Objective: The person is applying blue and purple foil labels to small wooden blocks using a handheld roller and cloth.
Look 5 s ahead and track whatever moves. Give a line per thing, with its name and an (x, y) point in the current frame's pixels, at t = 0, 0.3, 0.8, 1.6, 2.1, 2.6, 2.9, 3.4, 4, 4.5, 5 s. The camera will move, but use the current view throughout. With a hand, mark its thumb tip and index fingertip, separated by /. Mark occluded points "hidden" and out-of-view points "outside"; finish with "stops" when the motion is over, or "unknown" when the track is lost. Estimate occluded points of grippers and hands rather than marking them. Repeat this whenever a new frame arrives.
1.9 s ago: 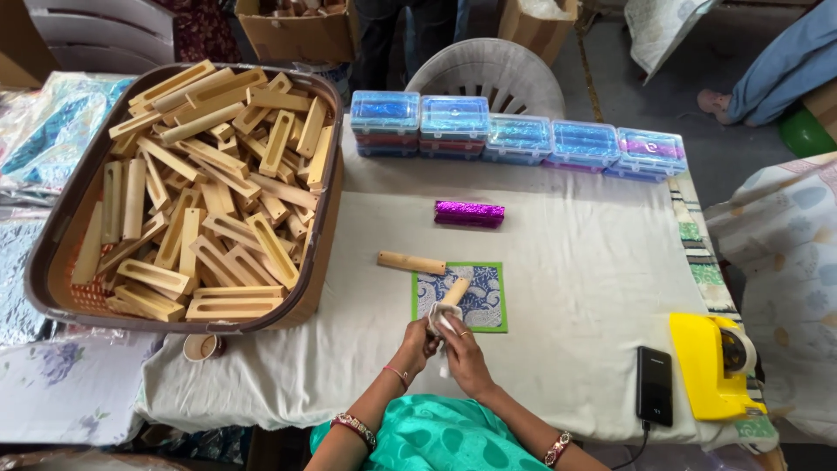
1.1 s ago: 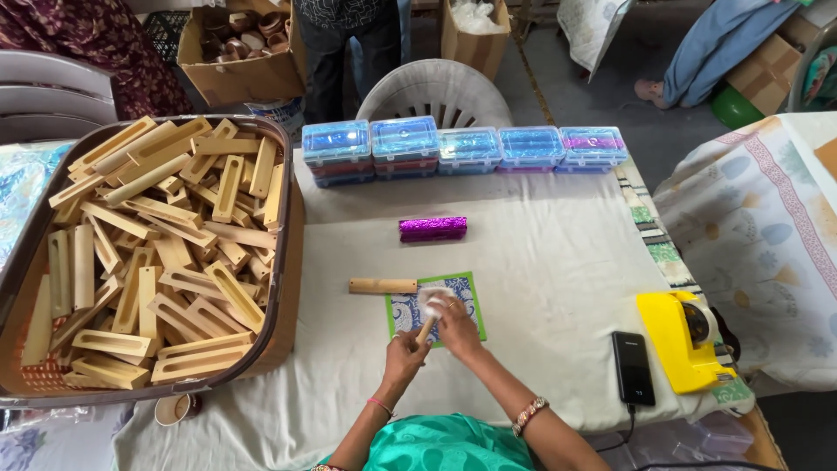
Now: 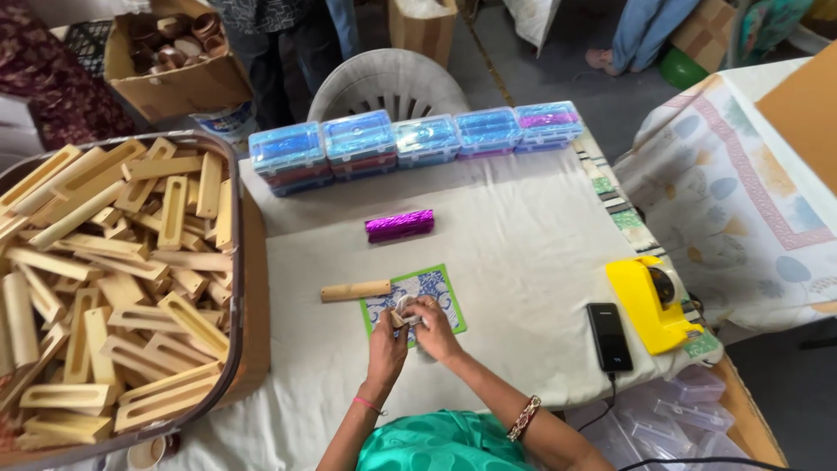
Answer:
white wiping cloth: (408, 309) (431, 301) (417, 293) (424, 318) (390, 319) (419, 283) (397, 318) (409, 311) (414, 286) (447, 312) (429, 306)
left hand: (407, 325)/(399, 313) (409, 321)/(400, 306) (427, 317)/(426, 310) (373, 322)/(387, 326) (401, 339)/(398, 326) (402, 343)/(396, 330) (404, 344)/(395, 342) (400, 336)/(407, 328) (414, 347)/(411, 335) (405, 333)/(393, 311) (411, 337)/(400, 316)
right hand: (419, 326)/(404, 314) (443, 315)/(424, 303) (428, 313)/(419, 295) (429, 317)/(420, 302) (401, 340)/(389, 328) (419, 299)/(415, 287) (401, 338)/(395, 321) (415, 330)/(408, 315) (412, 301)/(412, 288) (441, 292)/(440, 283) (431, 320)/(420, 303)

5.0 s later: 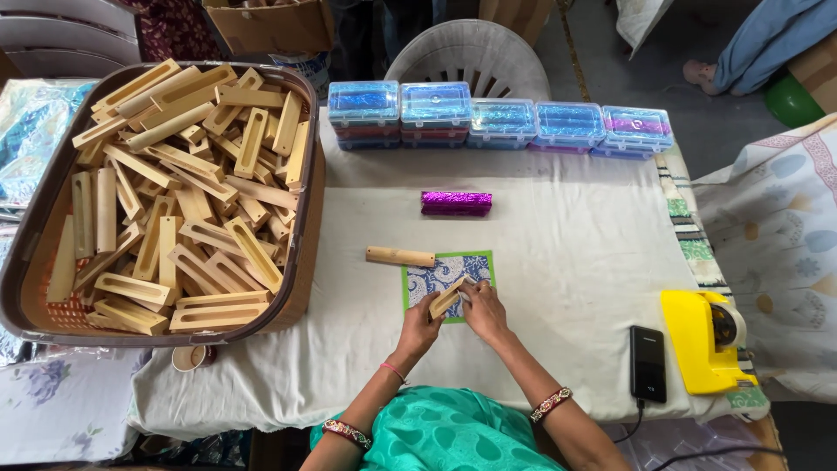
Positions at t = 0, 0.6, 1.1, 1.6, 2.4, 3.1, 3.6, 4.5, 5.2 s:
slotted wooden block: (447, 298) (450, 295) (443, 296) (438, 291) (431, 288) (428, 294) (430, 294) (428, 302) (439, 305)
white wiping cloth: (468, 290) (477, 306) (457, 279) (463, 309) (447, 310) (444, 318) (457, 296) (452, 299) (464, 328)
left hand: (446, 315)/(439, 293) (442, 314)/(435, 294) (441, 313)/(434, 297) (445, 299)/(438, 284) (437, 301)/(430, 272) (421, 306)/(423, 283) (416, 307)/(408, 292) (414, 316)/(406, 297) (426, 317)/(419, 291)
right hand: (467, 304)/(460, 285) (476, 297)/(465, 285) (459, 291)/(454, 274) (462, 298)/(458, 280) (446, 286)/(447, 275) (447, 309)/(431, 296) (458, 303)/(447, 294) (451, 299)/(445, 281) (460, 308)/(458, 294)

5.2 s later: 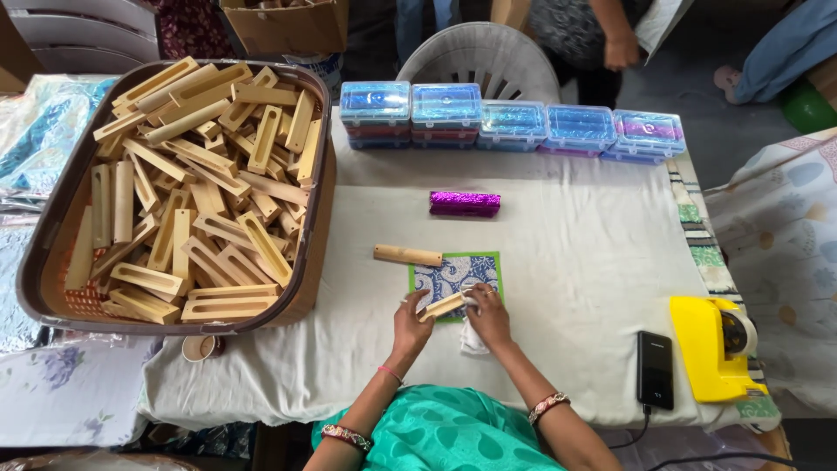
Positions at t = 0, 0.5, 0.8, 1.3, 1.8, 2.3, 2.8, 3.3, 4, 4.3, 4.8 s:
slotted wooden block: (447, 304) (442, 310) (451, 306) (450, 311) (563, 270) (570, 268) (568, 271) (558, 277) stops
slotted wooden block: (408, 255) (408, 255) (408, 255) (408, 255) (408, 255) (411, 251) (431, 243) (434, 270) (440, 288) stops
white wiping cloth: (471, 327) (471, 317) (424, 322) (476, 341) (559, 305) (558, 300) (559, 302) (561, 300) (454, 287) (447, 295) (466, 291)
left hand: (433, 315)/(428, 289) (422, 329)/(418, 318) (416, 322)/(415, 315) (434, 332)/(425, 316) (427, 277)/(422, 256) (427, 271)/(440, 253) (444, 251)/(440, 244) (427, 278)/(417, 268) (428, 314)/(421, 297) stops
right hand: (467, 307)/(466, 294) (471, 308)/(467, 295) (430, 337)/(424, 317) (466, 319)/(458, 307) (562, 287)/(564, 274) (559, 291)/(565, 275) (560, 291)/(564, 274) (566, 289)/(569, 273) (461, 293)/(453, 279) (449, 297)/(444, 285) (470, 294)/(458, 283)

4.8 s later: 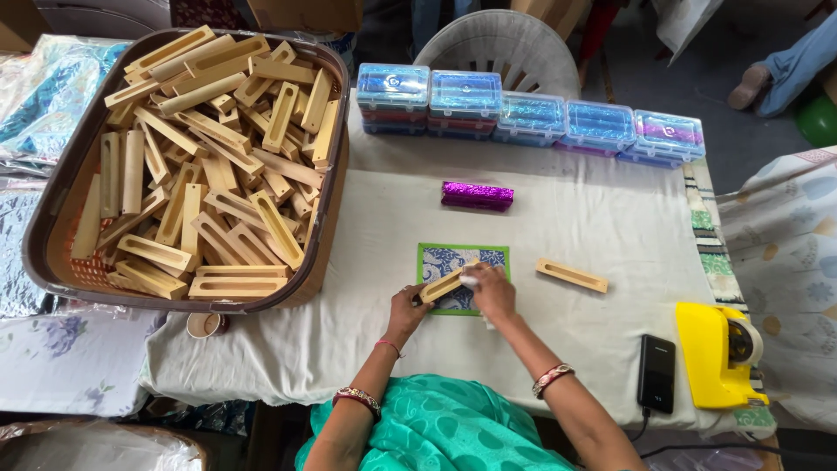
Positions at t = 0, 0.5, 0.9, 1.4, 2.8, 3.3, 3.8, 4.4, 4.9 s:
white wiping cloth: (473, 283) (438, 278) (471, 269) (446, 285) (480, 263) (453, 272) (449, 276) (455, 259) (459, 264)
left hand: (432, 305)/(427, 284) (432, 300)/(418, 274) (432, 301)/(424, 284) (427, 296)/(424, 283) (433, 289)/(441, 301) (444, 304)/(444, 296) (444, 304)/(445, 297) (432, 287)/(443, 297) (447, 302)/(447, 294)
right hand: (478, 285)/(467, 274) (449, 308)/(433, 280) (478, 289)/(460, 276) (442, 305)/(429, 292) (491, 272)/(481, 246) (454, 300)/(440, 274) (455, 299)/(435, 283) (456, 283)/(447, 255) (469, 293)/(445, 266)

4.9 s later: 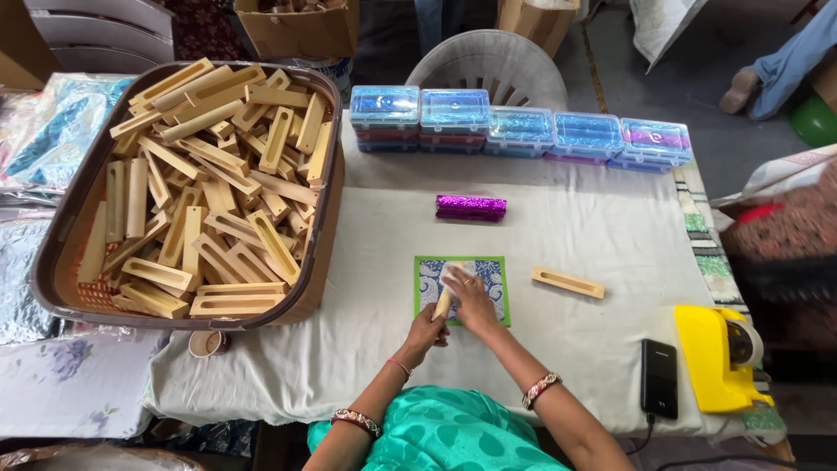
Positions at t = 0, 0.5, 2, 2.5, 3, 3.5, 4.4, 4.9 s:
slotted wooden block: (446, 296) (467, 290) (448, 288) (443, 294) (447, 295) (444, 290) (449, 288) (453, 290)
white wiping cloth: (456, 276) (486, 281) (451, 286) (455, 278) (448, 306) (471, 290) (474, 277) (467, 292)
left hand: (445, 314)/(446, 306) (460, 318)/(463, 308) (438, 300)/(446, 305) (425, 304)/(431, 299) (426, 310)/(435, 311) (438, 311)/(438, 305) (436, 305)/(434, 294) (443, 306)/(429, 279)
right hand: (466, 305)/(442, 278) (478, 258)/(475, 256) (457, 303)/(442, 282) (462, 288)/(451, 267) (448, 322)/(440, 292) (475, 283)/(466, 265) (479, 284)/(470, 265) (473, 299)/(469, 286)

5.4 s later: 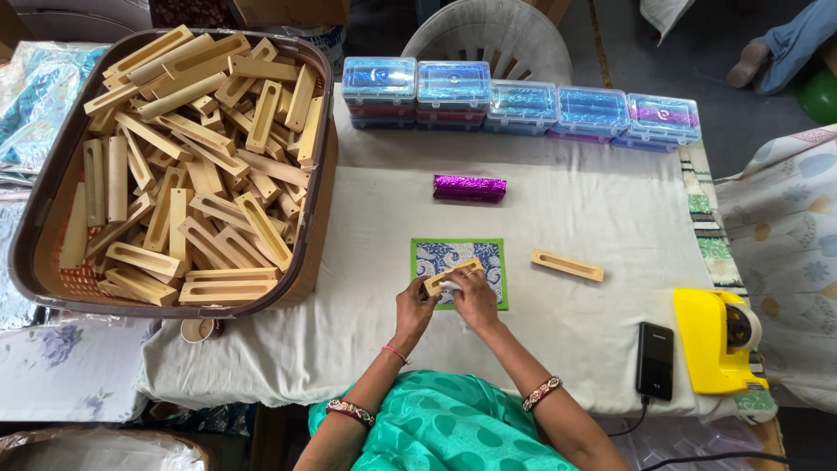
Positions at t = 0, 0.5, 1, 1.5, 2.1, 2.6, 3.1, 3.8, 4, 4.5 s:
white wiping cloth: (450, 287) (451, 284) (450, 273) (456, 284) (443, 294) (444, 275) (475, 270) (475, 297) (453, 269) (475, 254)
right hand: (457, 291)/(444, 280) (453, 288)/(453, 275) (457, 292)/(440, 269) (464, 298)/(448, 281) (451, 304)/(438, 286) (454, 296)/(436, 274) (480, 295)/(475, 267) (487, 294)/(475, 286) (467, 296)/(454, 274) (479, 274)/(471, 252)

